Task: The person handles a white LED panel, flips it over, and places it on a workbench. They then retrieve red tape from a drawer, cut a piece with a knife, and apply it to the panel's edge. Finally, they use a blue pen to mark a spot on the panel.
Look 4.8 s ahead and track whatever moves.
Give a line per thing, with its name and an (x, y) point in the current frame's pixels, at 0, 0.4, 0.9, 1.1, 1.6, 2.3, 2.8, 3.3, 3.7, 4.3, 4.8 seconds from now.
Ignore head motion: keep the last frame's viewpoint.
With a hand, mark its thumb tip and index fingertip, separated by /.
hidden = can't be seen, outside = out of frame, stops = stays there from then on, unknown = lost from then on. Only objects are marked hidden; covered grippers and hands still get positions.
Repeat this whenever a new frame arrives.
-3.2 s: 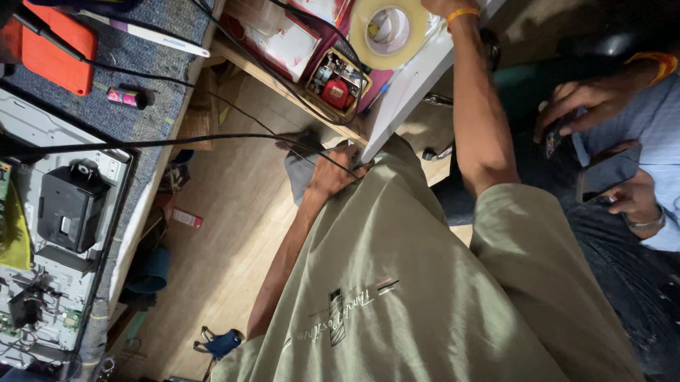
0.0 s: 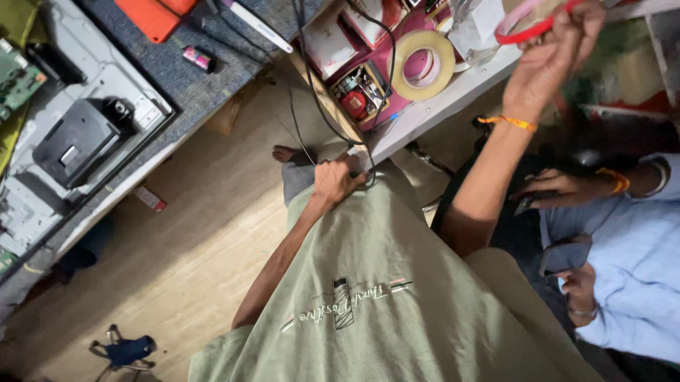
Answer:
red tape roll: hidden (418, 59) (387, 123) (379, 126) (336, 147) (279, 174) (113, 282) (35, 344) outside outside outside
black cable: (327, 122) (321, 115) (325, 117) (308, 155) (306, 153) hidden hidden hidden hidden hidden hidden
wooden drawer of tape and supplies: (414, 69) (414, 69) (414, 69) (414, 69) (400, 1) (285, 70) hidden hidden hidden hidden hidden
left hand: (380, 170)/(367, 154) (359, 123)/(338, 100) (286, 59)/(306, 86) (241, 76)/(267, 110) (223, 73)/(245, 119) (206, 162)/(212, 154) (99, 308)/(110, 291) (41, 362)/(46, 346) outside/(4, 381) outside outside

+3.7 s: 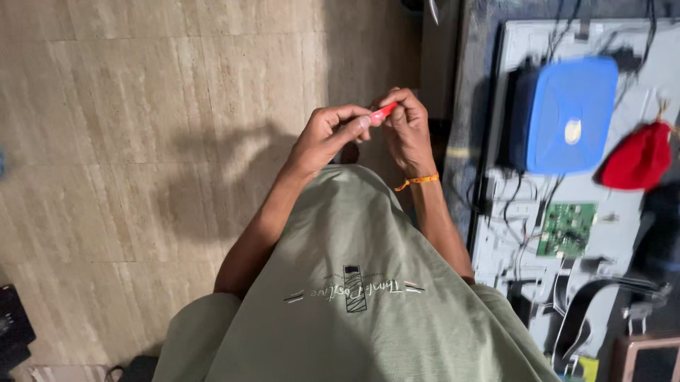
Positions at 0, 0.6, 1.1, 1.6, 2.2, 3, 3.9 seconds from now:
red tape roll: (382, 114) outside outside outside outside outside outside
left hand: (364, 121)/(375, 123) outside outside outside outside outside outside
right hand: (398, 104)/(382, 98) outside outside outside outside outside outside

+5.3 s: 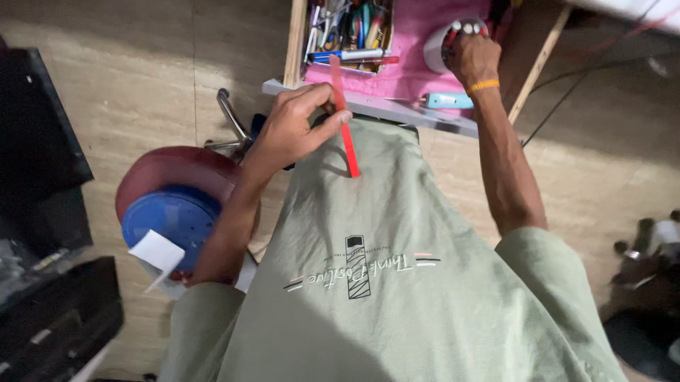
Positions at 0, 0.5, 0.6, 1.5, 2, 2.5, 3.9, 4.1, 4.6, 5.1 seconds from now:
red tape roll: (348, 146) (362, 138) (362, 138) (368, 136) (370, 140) stops
blue-handled cutters: hidden (464, 68) (459, 71) (413, 115) (405, 123) (403, 124) (409, 124) (417, 122) (413, 126) (409, 128)
left hand: (346, 116)/(336, 111) (361, 91)/(348, 91) (363, 91)/(352, 92) (378, 91)/(364, 92) (385, 97)/(371, 97) (381, 95)/(367, 96) (390, 99)/(378, 95) (392, 99)/(379, 97) stops
right hand: (446, 34)/(455, 33) (467, 90)/(465, 77) (466, 91)/(464, 84) (414, 130)/(404, 115) (413, 130)/(397, 122) (408, 133)/(395, 128) (412, 134)/(396, 125) (420, 140)/(401, 126) (420, 137)/(402, 131) (420, 128)/(398, 135)

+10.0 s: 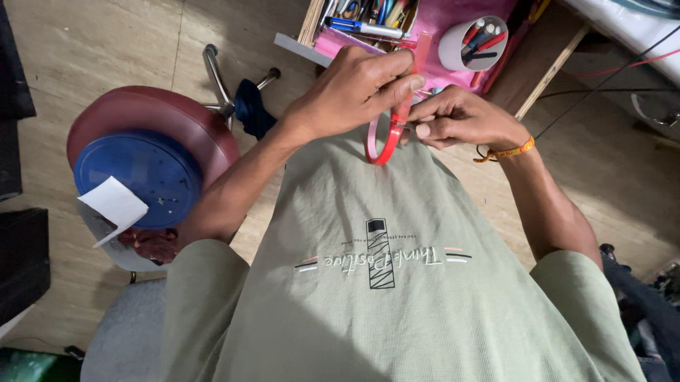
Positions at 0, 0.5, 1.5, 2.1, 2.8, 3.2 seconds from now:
left hand: (418, 82)/(393, 86) (421, 82)/(397, 86) (423, 81)/(401, 87) (423, 82)/(403, 86) (429, 86)/(409, 89) (428, 89)/(415, 88)
right hand: (419, 134)/(399, 135) (420, 136)/(403, 143) (428, 140)/(401, 138) (421, 135)/(404, 137) (413, 145)/(409, 151) (417, 138)/(415, 153)

